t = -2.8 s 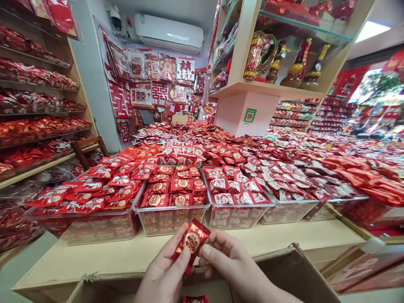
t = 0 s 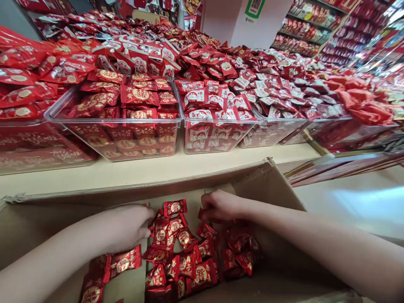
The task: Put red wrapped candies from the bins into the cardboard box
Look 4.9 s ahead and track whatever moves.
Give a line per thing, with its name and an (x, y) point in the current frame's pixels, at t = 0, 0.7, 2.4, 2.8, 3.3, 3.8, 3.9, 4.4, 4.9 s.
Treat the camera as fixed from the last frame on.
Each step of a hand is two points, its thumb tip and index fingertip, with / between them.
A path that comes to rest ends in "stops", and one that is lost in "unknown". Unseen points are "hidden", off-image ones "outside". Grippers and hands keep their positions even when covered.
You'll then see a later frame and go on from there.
red candy with gold emblem: hidden (179, 210) (167, 189) (169, 184) (121, 146) (136, 157) (137, 158) (131, 143) (130, 111)
right hand: (206, 219)/(208, 215) (180, 214)/(187, 207) (178, 211)/(174, 191) (177, 189)/(177, 184) (121, 136)/(143, 141) (142, 147)/(159, 144) (143, 151)/(159, 145) (132, 131)/(149, 134) (135, 104)/(136, 102)

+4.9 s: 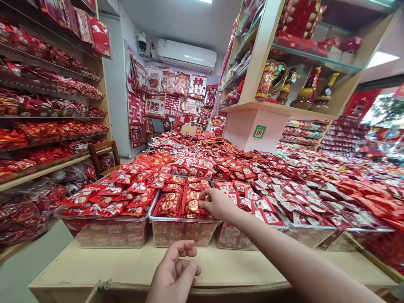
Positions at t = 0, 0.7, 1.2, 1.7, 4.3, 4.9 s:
red candy with gold emblem: hidden hidden hidden hidden (228, 296) (206, 263)
right hand: (200, 203)/(200, 201) (211, 209)/(209, 207) outside outside (240, 291)/(235, 299) (217, 264)/(214, 255)

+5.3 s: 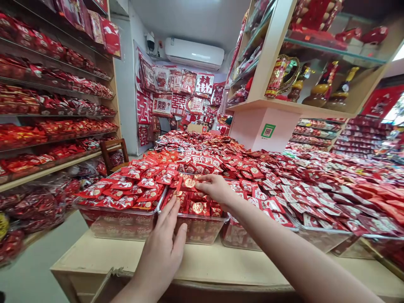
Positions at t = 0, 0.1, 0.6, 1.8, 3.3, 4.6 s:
red candy with gold emblem: (190, 183) (182, 186) (188, 183) (206, 192) stops
left hand: (184, 223)/(182, 201) (184, 221)/(182, 201) (185, 222)/(182, 203) (195, 235)/(203, 230) (206, 249)/(213, 245) (212, 261)/(220, 258)
right hand: (195, 186)/(196, 182) (187, 186)/(188, 184) (185, 189)/(185, 189) unknown

